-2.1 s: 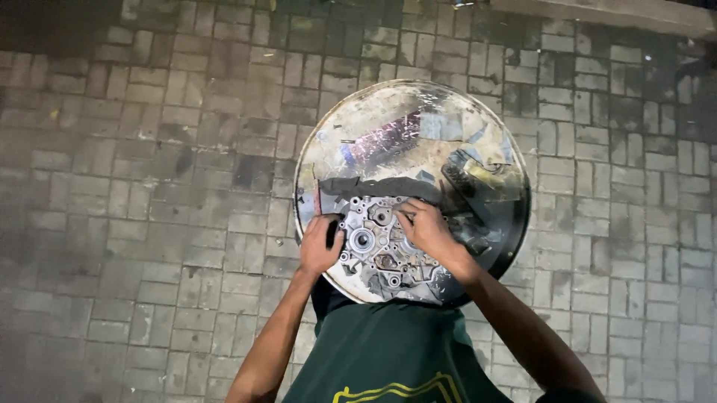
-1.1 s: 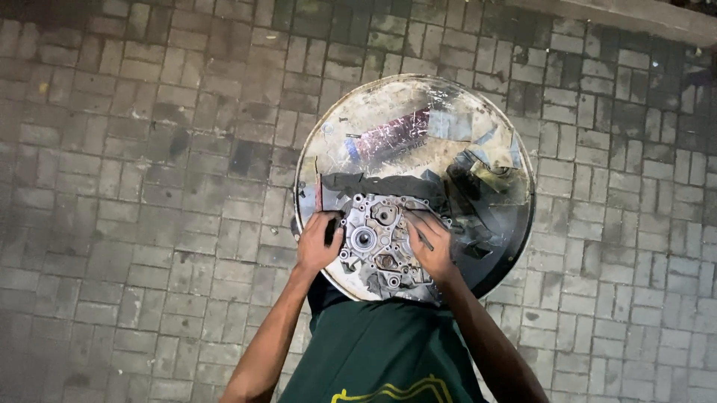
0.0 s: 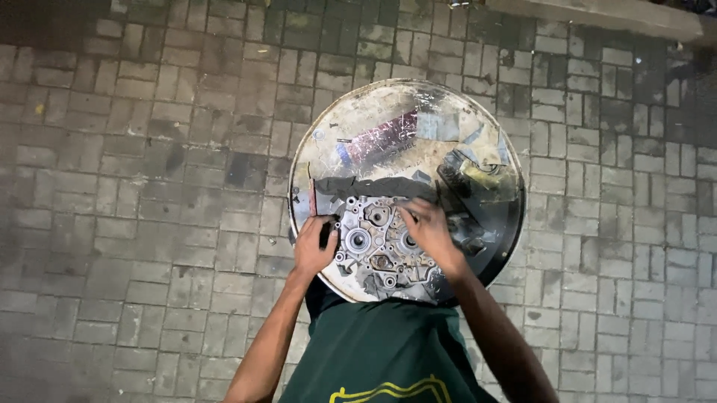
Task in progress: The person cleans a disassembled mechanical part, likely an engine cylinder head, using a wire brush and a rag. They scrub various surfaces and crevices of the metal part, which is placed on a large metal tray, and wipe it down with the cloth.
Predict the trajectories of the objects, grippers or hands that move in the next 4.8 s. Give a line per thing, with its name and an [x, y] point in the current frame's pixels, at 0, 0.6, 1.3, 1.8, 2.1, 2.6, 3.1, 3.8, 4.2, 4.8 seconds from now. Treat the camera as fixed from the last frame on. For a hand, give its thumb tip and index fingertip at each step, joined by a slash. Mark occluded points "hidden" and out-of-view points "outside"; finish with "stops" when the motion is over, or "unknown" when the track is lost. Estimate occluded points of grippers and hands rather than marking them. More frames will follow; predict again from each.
silver engine crankcase half: [385, 241] [385, 241] [393, 245] [407, 216] [403, 194] [402, 205] [403, 204] [407, 204] [418, 191] [423, 203]
thin metal scraping tool: [410, 214] [462, 234] hidden hidden hidden hidden hidden hidden hidden hidden
left hand: [336, 231]/[333, 220] [334, 226]/[333, 216] [346, 193]/[344, 202] [343, 191]/[355, 189] [343, 164]/[344, 161] [352, 186]/[358, 162] [345, 173]/[354, 156] [405, 202]/[406, 178] [392, 182]/[389, 169] [425, 153]/[389, 176]
right hand: [396, 210]/[397, 208] [453, 234]/[452, 233] [423, 255]/[436, 249] [456, 233]/[466, 244] [439, 221]/[445, 214] [440, 254]/[432, 232] [432, 248]/[425, 222] [426, 250]/[425, 225] [440, 224]/[454, 224] [453, 205]/[470, 213]

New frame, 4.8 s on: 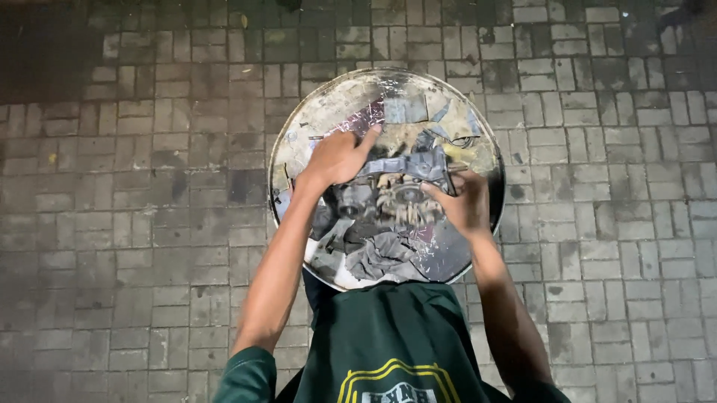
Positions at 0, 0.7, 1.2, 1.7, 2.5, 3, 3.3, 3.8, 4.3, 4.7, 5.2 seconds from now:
silver engine crankcase half: [390, 185] [388, 212] [384, 210] stops
thin metal scraping tool: hidden hidden [455, 194] [484, 205] [407, 179] [392, 171] [411, 162] [427, 183] [447, 224] [448, 231] [446, 249]
gray rag: [383, 255] [383, 255] [383, 255] [383, 255] [383, 255] [383, 255] [383, 255] [383, 255] [406, 260] [409, 261] [402, 260]
left hand: [379, 135]/[356, 164] [371, 146]/[357, 165] [321, 184]/[329, 178] [321, 194]/[329, 193] [325, 198]/[332, 201] [326, 201]/[330, 203] [326, 201]/[331, 204] [355, 188]/[355, 182] [409, 239]/[412, 256] [411, 245]/[412, 257] [412, 262]/[406, 274]
right hand: [419, 182]/[437, 187] [432, 205]/[434, 207] [447, 200]/[439, 198] [484, 198]/[462, 219] [391, 178]/[388, 175] [378, 172]/[375, 171] [394, 162]/[391, 164] [397, 187]/[402, 191] [419, 232]/[423, 236] [421, 238]/[422, 235] [412, 258]/[413, 261]

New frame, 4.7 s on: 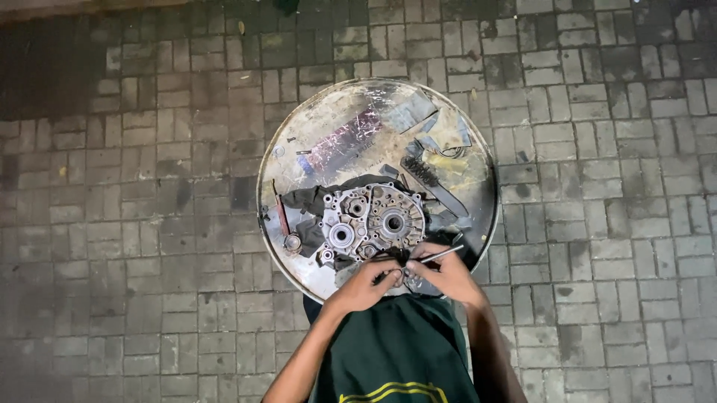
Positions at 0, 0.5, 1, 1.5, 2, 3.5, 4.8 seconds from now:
thin metal scraping tool: [437, 255] [436, 272] [416, 279] [414, 295] [388, 293] [370, 177] [390, 191]
gray rag: [401, 281] [395, 279] [380, 284] [373, 285] [372, 281] [364, 280] [364, 280]
left hand: [398, 272]/[399, 284] [397, 292]/[392, 303] [379, 312]/[375, 326] [374, 318]/[382, 331] [358, 296]/[367, 297] [321, 233]/[323, 219] [361, 203]/[360, 197]
right hand: [409, 262]/[410, 259] [401, 282]/[403, 284] [388, 296]/[389, 300] [385, 312]/[385, 307] [357, 302]/[361, 291] [358, 180]/[371, 197] [372, 195]/[378, 205]

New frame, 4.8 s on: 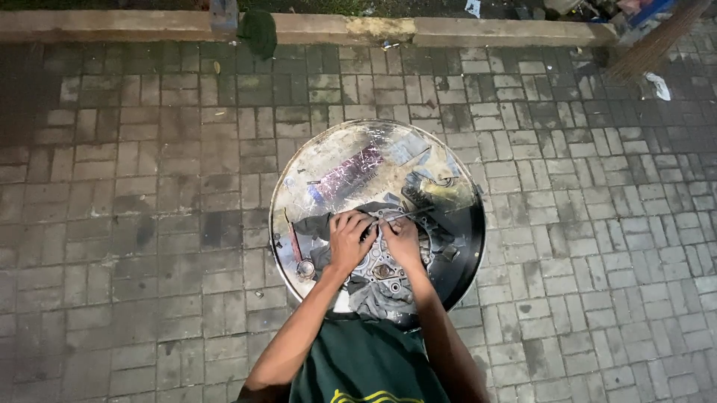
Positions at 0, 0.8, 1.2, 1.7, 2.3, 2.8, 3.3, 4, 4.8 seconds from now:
thin metal scraping tool: [398, 217] [384, 202] [383, 209] [387, 213] [393, 218] [384, 213] [384, 214] [373, 213] [377, 208]
left hand: [375, 228]/[374, 222] [329, 229]/[330, 227] [323, 234]/[324, 233] stops
right hand: [383, 221]/[386, 230] [371, 214]/[380, 222] [371, 215]/[376, 215] [371, 219]/[377, 215] [368, 222]/[373, 220] [372, 213]/[366, 210] [367, 219]/[380, 220] [366, 217]/[381, 222] [364, 218]/[374, 223]

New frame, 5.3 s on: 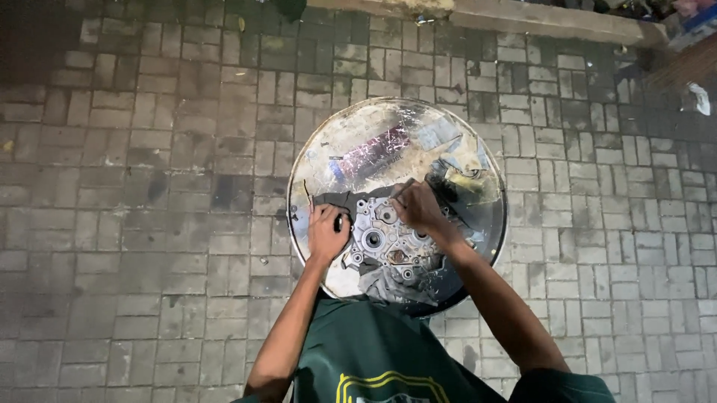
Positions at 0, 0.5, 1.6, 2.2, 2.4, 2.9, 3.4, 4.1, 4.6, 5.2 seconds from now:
right hand: [392, 199]/[399, 203] [393, 197]/[403, 204] [388, 197]/[400, 202] [387, 198]/[398, 207] [388, 198]/[399, 203] [388, 196]/[395, 205] [388, 197]/[398, 205] [390, 196]/[395, 205] [387, 197]/[394, 206] [408, 195]/[416, 210]

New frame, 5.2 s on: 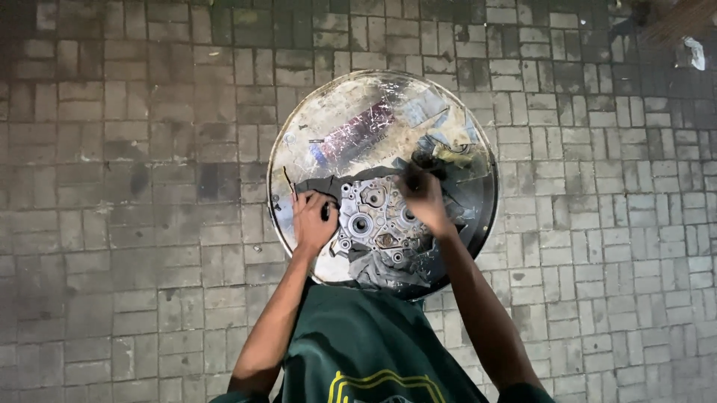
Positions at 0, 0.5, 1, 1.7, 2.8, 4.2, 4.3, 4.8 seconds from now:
thin metal scraping tool: [392, 174] [402, 183] [401, 176] [401, 179] [404, 186] [401, 172] stops
left hand: [331, 203]/[331, 206] [331, 201]/[332, 203] [330, 200]/[332, 202] [331, 200]/[331, 202] [330, 200]/[330, 203] [382, 195]/[385, 188] [381, 199]/[385, 191] [375, 194]/[380, 185]

